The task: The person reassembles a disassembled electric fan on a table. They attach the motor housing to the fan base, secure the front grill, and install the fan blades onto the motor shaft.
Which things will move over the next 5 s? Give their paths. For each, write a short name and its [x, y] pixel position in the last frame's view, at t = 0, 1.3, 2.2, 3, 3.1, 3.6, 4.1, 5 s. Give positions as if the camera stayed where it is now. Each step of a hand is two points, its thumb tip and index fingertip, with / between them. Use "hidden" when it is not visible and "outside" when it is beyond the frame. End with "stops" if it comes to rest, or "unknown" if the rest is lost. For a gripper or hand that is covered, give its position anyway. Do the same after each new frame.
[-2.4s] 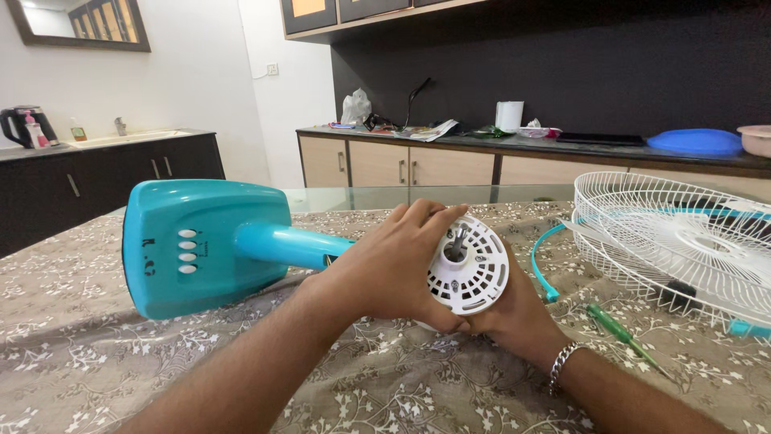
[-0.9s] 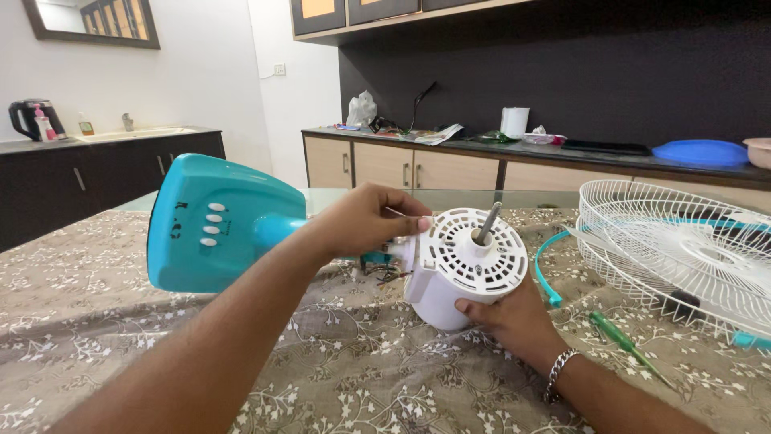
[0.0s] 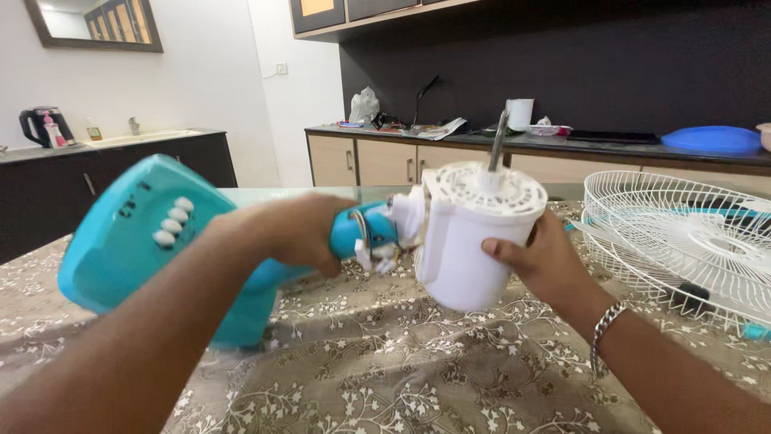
teal fan body with white motor housing: [283, 268] [332, 292] [268, 296] [261, 298] [261, 297] [267, 285] [269, 282] [266, 276]
left hand: [333, 279]/[361, 230] [436, 283]/[427, 242] [469, 298]/[446, 198] [469, 316]/[459, 205] [465, 321]/[463, 214] [465, 314]/[424, 206] [449, 305]/[410, 214] [440, 298]/[409, 213]
right hand: [482, 249]/[502, 205] [460, 319]/[491, 249] [462, 331]/[491, 244] [458, 322]/[493, 240] [459, 321]/[491, 244] [459, 305]/[496, 242] [473, 295]/[493, 243] [712, 276]/[719, 272]

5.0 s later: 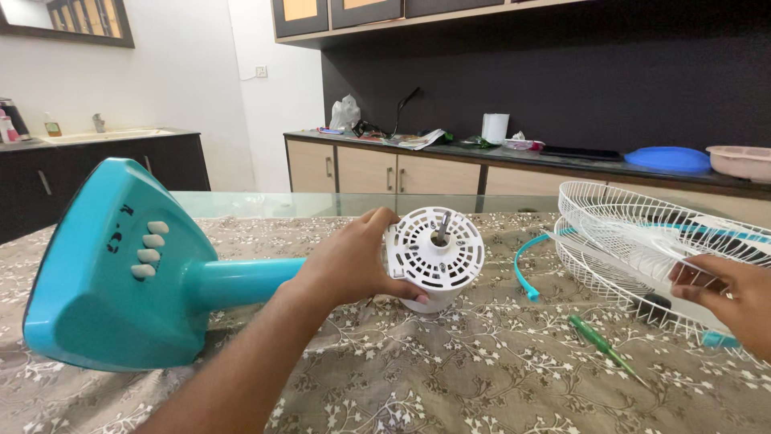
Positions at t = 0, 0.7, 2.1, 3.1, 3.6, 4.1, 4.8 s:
teal fan body with white motor housing: [247, 281] [251, 279] [224, 271] [226, 272] [223, 271] [239, 286] [277, 276]
white wire rear fan grill: [681, 247] [476, 143] [426, 231] stops
white plastic lock nut: hidden [662, 182] [662, 182] [518, 270] [439, 168] [442, 174] [445, 176]
left hand: [422, 304]/[393, 220] [412, 286]/[388, 216] [336, 286]/[324, 237] [334, 303]/[321, 243] [323, 294]/[307, 244] [263, 203]/[276, 207] [356, 215]/[331, 167]
right hand: [671, 285]/[677, 280] [635, 334]/[625, 322] [557, 357]/[538, 335] [510, 297]/[508, 271] [415, 180]/[425, 180] [418, 184]/[426, 189] [416, 188]/[429, 196]

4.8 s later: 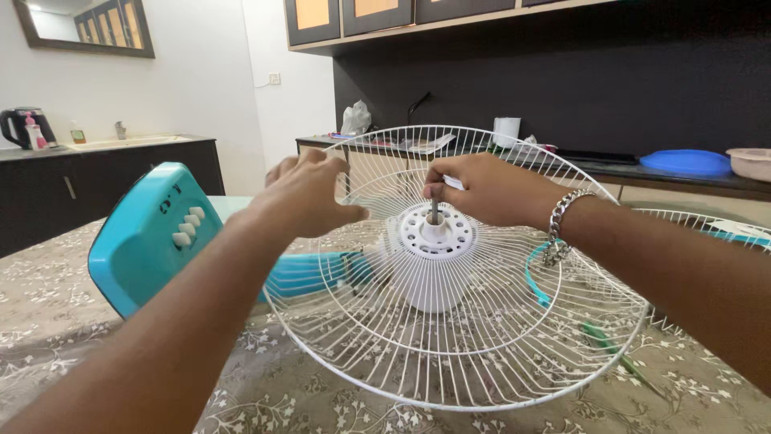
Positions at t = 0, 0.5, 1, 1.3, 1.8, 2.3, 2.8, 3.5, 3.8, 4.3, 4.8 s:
teal fan body with white motor housing: [287, 276] [230, 273] stops
white plastic lock nut: [452, 182] [454, 181] [471, 165] [467, 156] [431, 197] [435, 221] stops
left hand: [364, 220]/[340, 172] [439, 268]/[430, 201] [443, 265]/[428, 202] [445, 265]/[427, 202] [447, 268]/[420, 192] [444, 268]/[421, 202] [447, 272]/[426, 203] stops
right hand: [423, 193]/[435, 201] [429, 195]/[441, 201] [451, 143]/[438, 172] [463, 153]/[458, 134] [436, 202]/[423, 185] [441, 241]/[435, 193] [434, 244]/[452, 210] [437, 248]/[453, 216] [439, 248]/[456, 217] [432, 241]/[477, 227] [442, 253]/[447, 211]

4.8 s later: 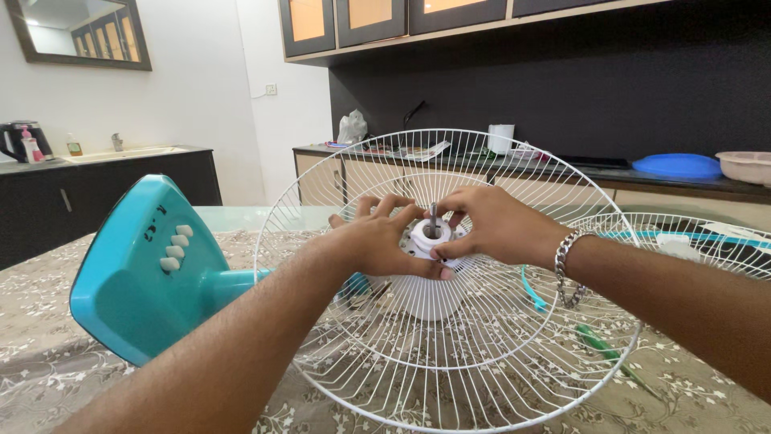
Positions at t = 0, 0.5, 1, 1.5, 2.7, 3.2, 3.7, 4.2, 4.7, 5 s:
right hand: [437, 262]/[441, 220] [432, 259]/[443, 226] [436, 257]/[438, 220] [429, 255]/[440, 225] [425, 255]/[449, 229] [432, 246]/[440, 230] [419, 248]/[424, 220] [430, 241]/[451, 206] [417, 259]/[424, 202] [418, 247]/[435, 206]

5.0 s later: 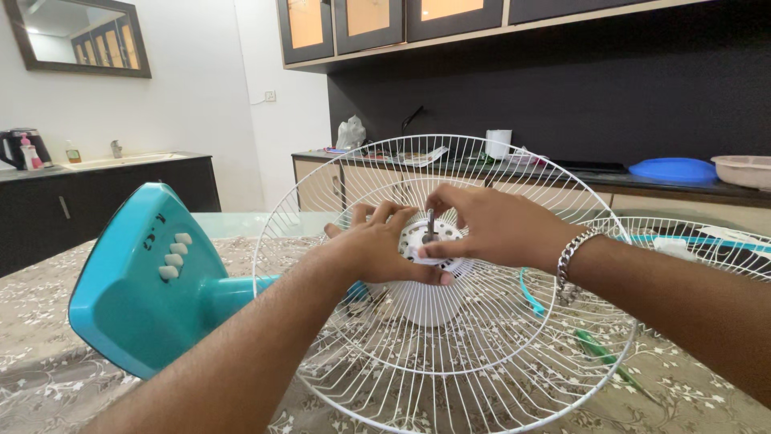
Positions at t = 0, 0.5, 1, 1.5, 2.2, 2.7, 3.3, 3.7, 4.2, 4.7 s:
left hand: [449, 288]/[410, 212] [449, 286]/[413, 211] [449, 293]/[412, 212] [453, 294]/[413, 213] [456, 304]/[417, 215] [447, 291]/[412, 214] [444, 296]/[416, 218] [439, 295]/[411, 214] stops
right hand: [416, 253]/[433, 212] [429, 241]/[454, 229] [443, 269]/[429, 231] [428, 263]/[458, 235] [428, 271]/[475, 253] [440, 270]/[441, 232] [443, 272]/[418, 233] [452, 271]/[416, 240] [457, 266]/[421, 242] [427, 269]/[466, 249]

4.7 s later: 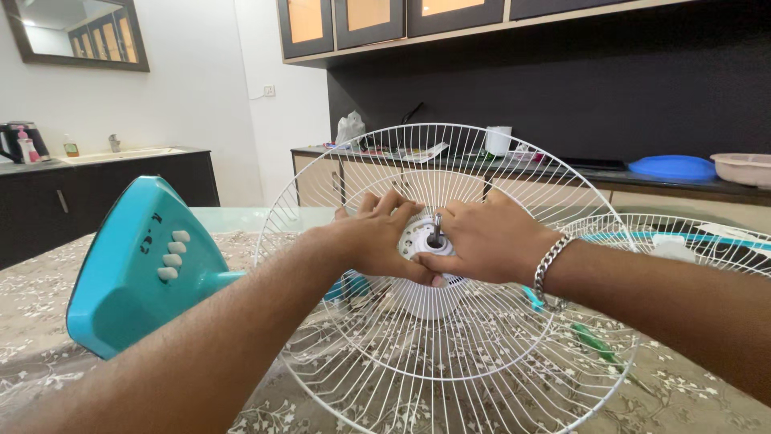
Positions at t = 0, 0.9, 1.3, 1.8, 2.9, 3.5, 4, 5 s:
right hand: [426, 264]/[464, 244] [423, 268]/[442, 231] [434, 267]/[459, 238] [431, 269]/[463, 244] [439, 268]/[468, 238] [438, 262]/[472, 255] [460, 248]/[442, 228] [460, 257]/[450, 229]

